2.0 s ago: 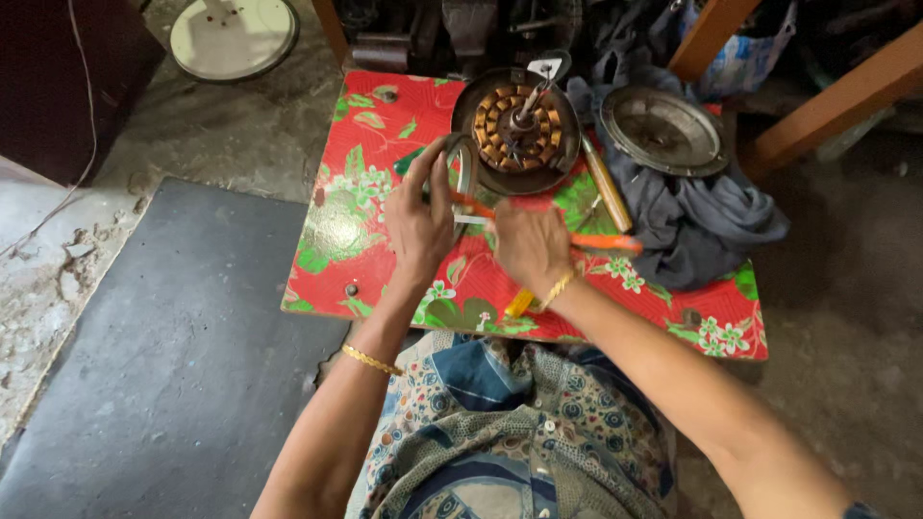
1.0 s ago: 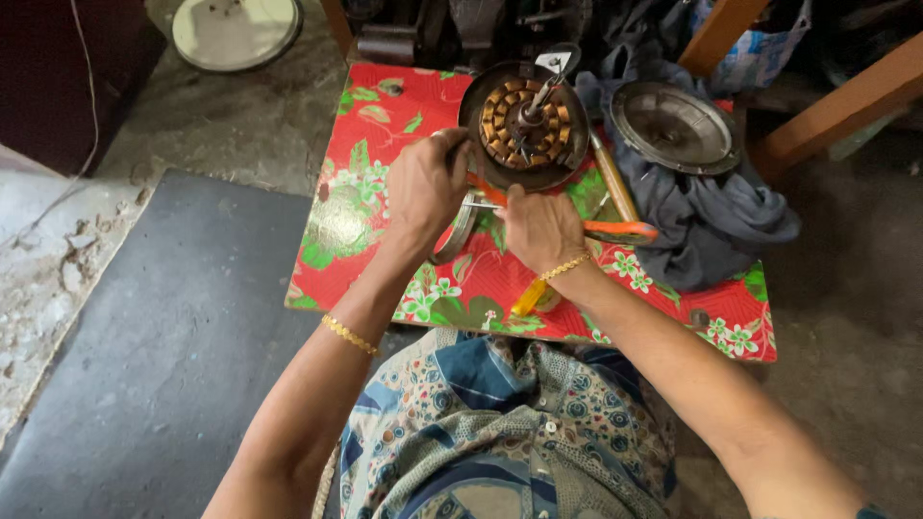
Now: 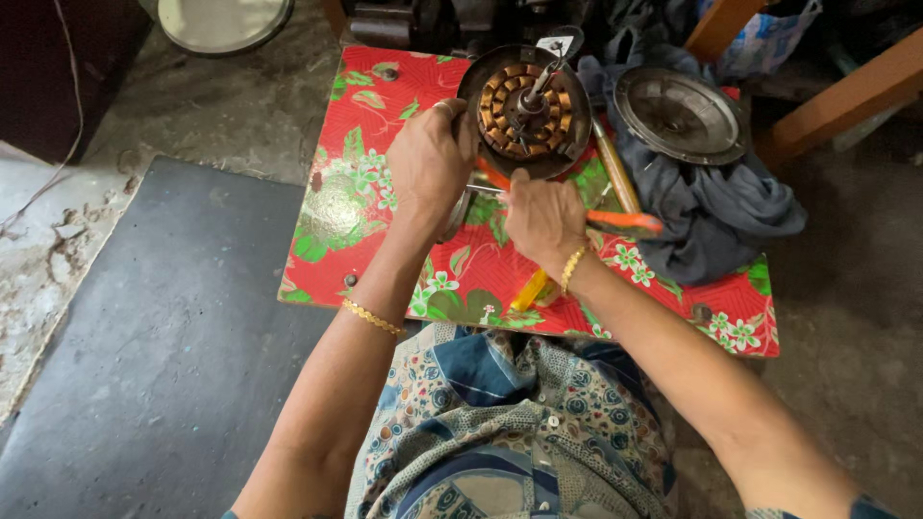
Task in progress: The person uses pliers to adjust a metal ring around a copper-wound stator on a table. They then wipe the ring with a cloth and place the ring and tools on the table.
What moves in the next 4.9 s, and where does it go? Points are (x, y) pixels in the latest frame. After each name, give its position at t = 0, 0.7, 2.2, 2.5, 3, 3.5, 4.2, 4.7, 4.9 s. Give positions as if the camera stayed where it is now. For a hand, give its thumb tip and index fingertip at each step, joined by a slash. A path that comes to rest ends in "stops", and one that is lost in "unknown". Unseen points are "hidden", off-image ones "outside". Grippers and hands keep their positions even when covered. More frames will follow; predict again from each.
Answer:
orange hacksaw: (565, 211) (566, 231) (558, 222) (555, 229) (546, 231) (568, 219) (567, 210) (557, 230) (567, 222)
left hand: (467, 110)/(462, 104) (475, 113)/(469, 105) (469, 121)/(464, 116) (446, 178)/(444, 151) (491, 103)/(470, 103) (485, 118)/(468, 118) (482, 117)/(471, 113) (475, 111)/(466, 109) (475, 112)/(468, 108)

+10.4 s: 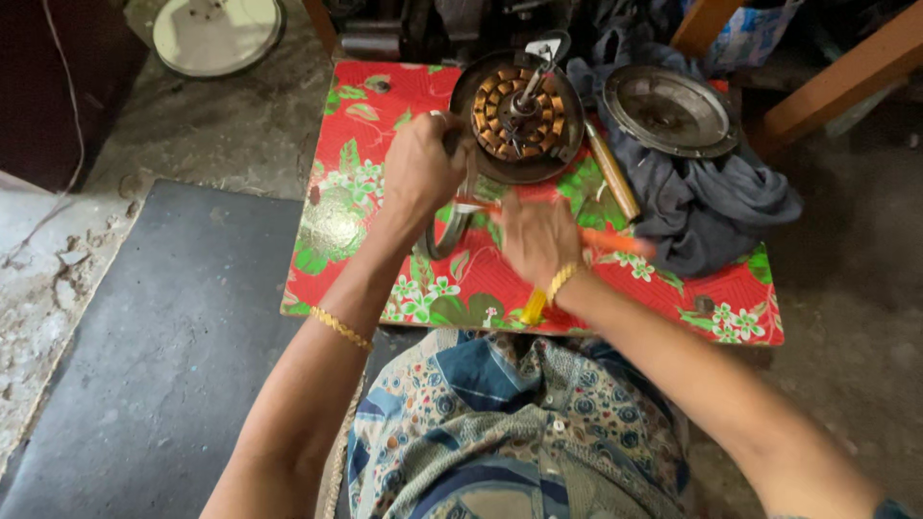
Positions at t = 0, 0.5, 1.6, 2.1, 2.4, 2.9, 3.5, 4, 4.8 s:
orange hacksaw: (557, 231) (571, 213) (563, 235) (574, 208) (568, 211) (556, 230) (570, 207) (570, 209) (564, 219)
left hand: (466, 136)/(462, 124) (474, 127)/(472, 122) stops
right hand: (504, 217)/(517, 215) (504, 206)/(522, 205) (502, 213)/(519, 212) (512, 198)/(529, 198) (507, 207)/(523, 206) (499, 207)/(517, 202) (506, 188)/(524, 191) stops

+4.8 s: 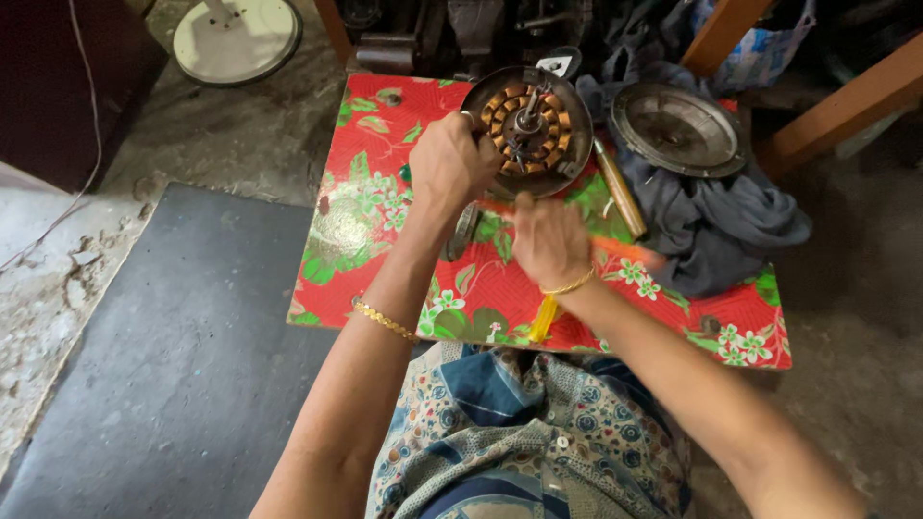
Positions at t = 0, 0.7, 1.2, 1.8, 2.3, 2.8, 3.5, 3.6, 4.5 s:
grey metal ring: (467, 206) (466, 205) (462, 201) (461, 205) (463, 213) (467, 182) (462, 207) stops
left hand: (481, 138)/(480, 130) (484, 139)/(478, 133) (473, 135)/(474, 124) (474, 132)/(472, 125) (472, 151)/(470, 138) (479, 182)/(453, 132) (490, 141)/(479, 139) stops
right hand: (512, 206)/(527, 210) (512, 215)/(524, 210) (512, 205)/(528, 208) (507, 223)/(523, 219) (506, 237)/(513, 226) (506, 228)/(524, 223) (500, 230)/(513, 224) (516, 219)/(527, 221) (508, 224)/(524, 223)

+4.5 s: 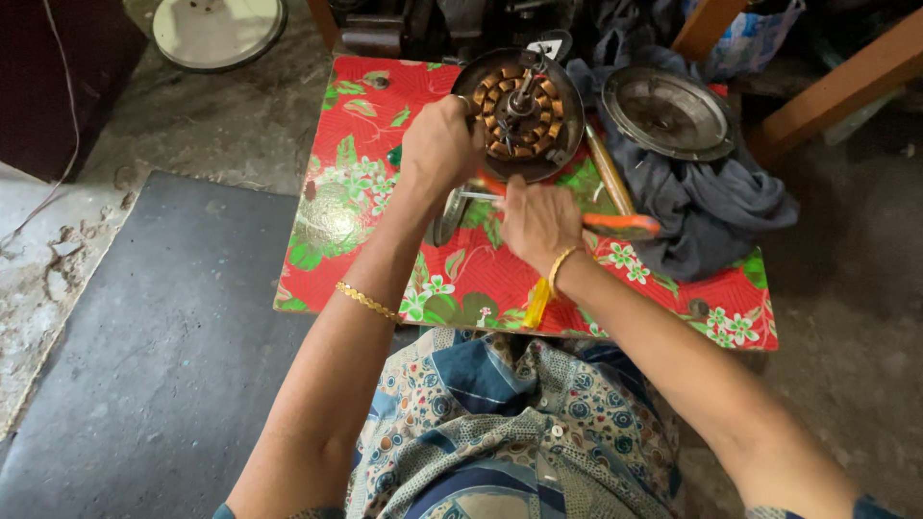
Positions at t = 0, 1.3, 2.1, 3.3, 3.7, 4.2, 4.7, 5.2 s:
orange hacksaw: (565, 215) (568, 213) (557, 234) (577, 206) (567, 222) (557, 224) (564, 224) (572, 203)
left hand: (481, 124)/(470, 126) (481, 121)/(470, 118) (475, 116)/(473, 105) (479, 115)/(475, 104) (480, 121)/(476, 104) (471, 115)/(469, 108) (458, 114)/(458, 102) (467, 120)/(469, 109)
right hand: (502, 211)/(518, 210) (512, 213)/(520, 207) (494, 216)/(511, 214) (513, 194)/(533, 193) (503, 211)/(524, 214) (506, 210)/(525, 211) (494, 204)/(517, 203) (511, 180)/(530, 182)

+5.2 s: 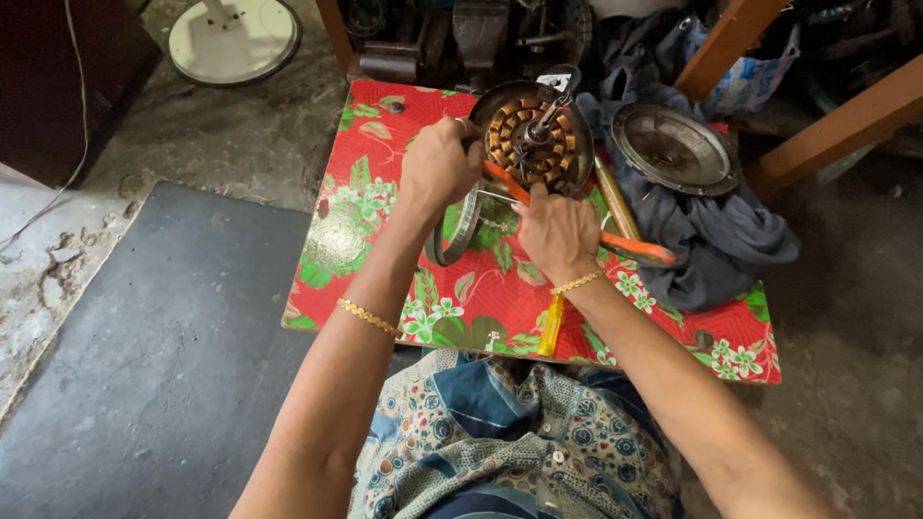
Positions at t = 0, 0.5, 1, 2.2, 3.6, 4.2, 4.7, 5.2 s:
grey metal ring: (457, 203) (459, 202) (460, 200) (460, 210) (459, 208) (460, 209) (467, 209) (491, 195)
orange hacksaw: (577, 226) (550, 255) (570, 246) (563, 262) (570, 240) (558, 256) (564, 235) (562, 251)
left hand: (478, 144)/(479, 133) (477, 139)/(479, 127) (478, 136)/(477, 126) (494, 144)/(486, 135) (487, 138)/(473, 134) (486, 142)/(480, 133) (467, 182)/(464, 147) (515, 156)/(493, 141)
right hand: (518, 203)/(536, 205) (499, 233)/(513, 223) (508, 235)/(532, 233) (500, 241)/(518, 250) (508, 228)/(525, 228) (503, 230)/(520, 228) (511, 228)/(526, 223) (506, 244)/(521, 230)

